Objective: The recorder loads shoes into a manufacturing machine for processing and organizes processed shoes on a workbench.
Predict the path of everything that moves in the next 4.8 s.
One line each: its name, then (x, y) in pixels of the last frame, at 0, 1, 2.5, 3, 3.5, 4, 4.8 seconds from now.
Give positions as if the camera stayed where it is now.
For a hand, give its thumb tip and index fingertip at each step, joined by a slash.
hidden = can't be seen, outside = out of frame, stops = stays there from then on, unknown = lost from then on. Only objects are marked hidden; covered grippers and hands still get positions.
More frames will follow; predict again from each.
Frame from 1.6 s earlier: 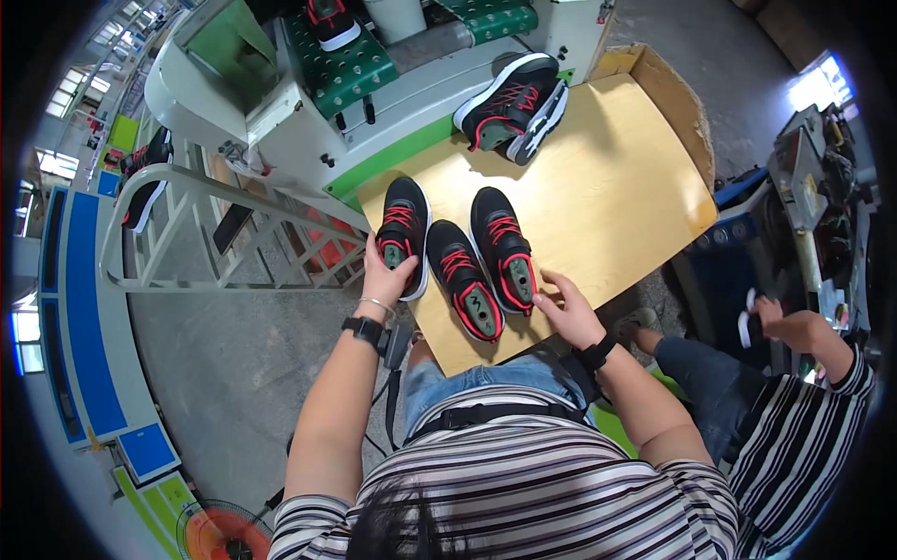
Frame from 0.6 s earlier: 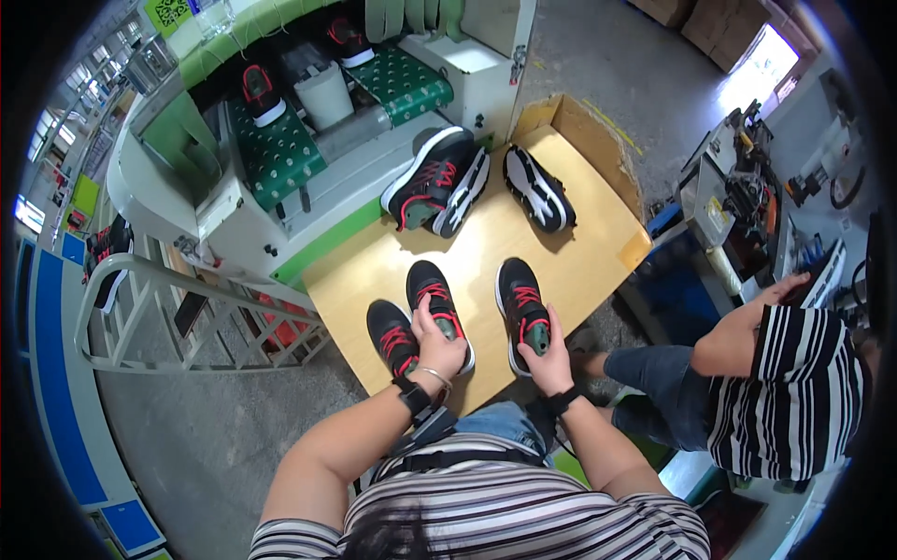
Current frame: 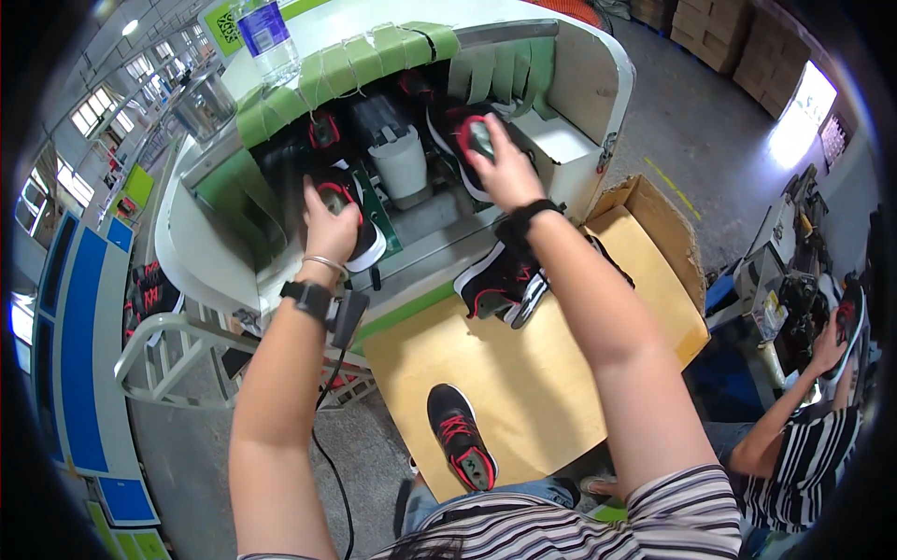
black sneaker with red laces: (474, 143) (447, 112) (447, 112) (447, 112) (447, 112) hidden hidden
black sneaker with red laces: (461, 437) (461, 437) (468, 450) (459, 425) (376, 272) (376, 203) (361, 170)
black sneaker with red laces: (346, 221) (335, 174) (335, 174) (335, 174) (335, 174) (335, 174) hidden
black sneaker with red laces: (493, 280) (520, 254) (505, 421) (500, 412) (512, 194) (463, 129) (463, 129)
black sneaker with red laces: (611, 262) (614, 360) (538, 370) stops
black sneaker with red laces: hidden hidden (584, 277) (584, 277) (590, 257) (593, 243) (578, 248)
left hand: (352, 207)/(307, 180) (498, 304)/(499, 246) (482, 433)/(443, 391) (478, 445)/(432, 412) (342, 281)/(345, 263) (366, 167)/(344, 151) (440, 426)/(430, 396)
right hand: (474, 156)/(491, 122) (605, 382)/(642, 367) (534, 413)/(551, 377) (508, 441)/(526, 393) (520, 215)/(554, 165) (566, 257)/(612, 242) (581, 246)/(607, 247)

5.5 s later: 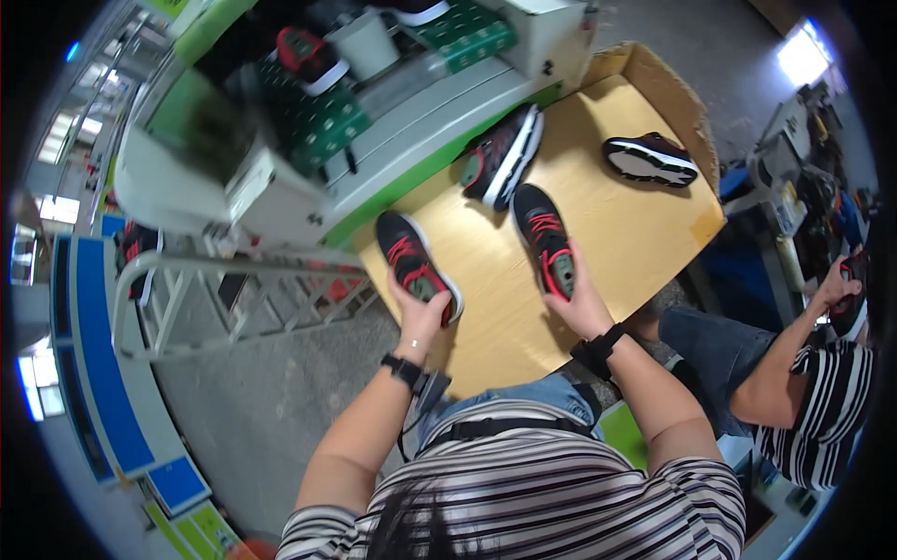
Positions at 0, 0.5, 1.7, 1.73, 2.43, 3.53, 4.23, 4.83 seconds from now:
black sneaker with red laces: (502, 157) (502, 157) (445, 201) (429, 211) (434, 276) (408, 276) (407, 280) (302, 125)
black sneaker with red laces: (544, 242) (528, 209) (410, 19) stops
black sneaker with red laces: (416, 265) (378, 251) (285, 117) stops
black sneaker with red laces: hidden hidden (742, 205) (742, 205) (508, 218) (503, 312) (513, 271) (468, 44)
left hand: (443, 296)/(391, 269) (379, 290)/(365, 244) (408, 234)/(397, 228) (403, 242)/(402, 244) (428, 315)/(404, 283) (422, 312)/(386, 283) (425, 317)/(388, 284) (316, 156)/(275, 137)
right hand: (547, 288)/(570, 240) (567, 233)/(569, 200) (445, 251)/(460, 211) (437, 268)/(444, 227) (477, 210)/(484, 181) (505, 318)/(469, 286) (523, 315)/(547, 270) (475, 69)/(505, 28)

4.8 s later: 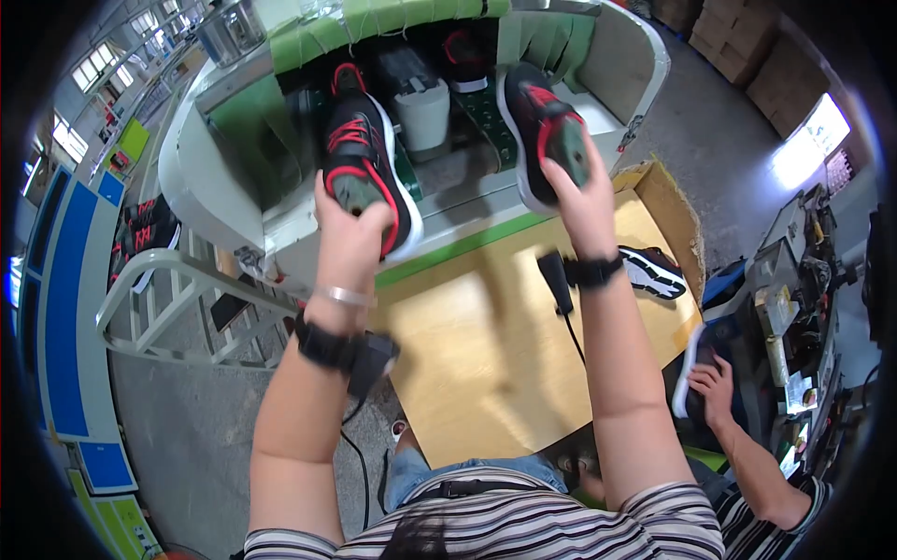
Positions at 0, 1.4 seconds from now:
black sneaker with red laces: (367, 171) (344, 139)
black sneaker with red laces: (544, 137) (486, 92)
left hand: (380, 207)/(340, 173) (413, 426)/(396, 376)
right hand: (549, 163)/(579, 129) (673, 309)/(695, 308)

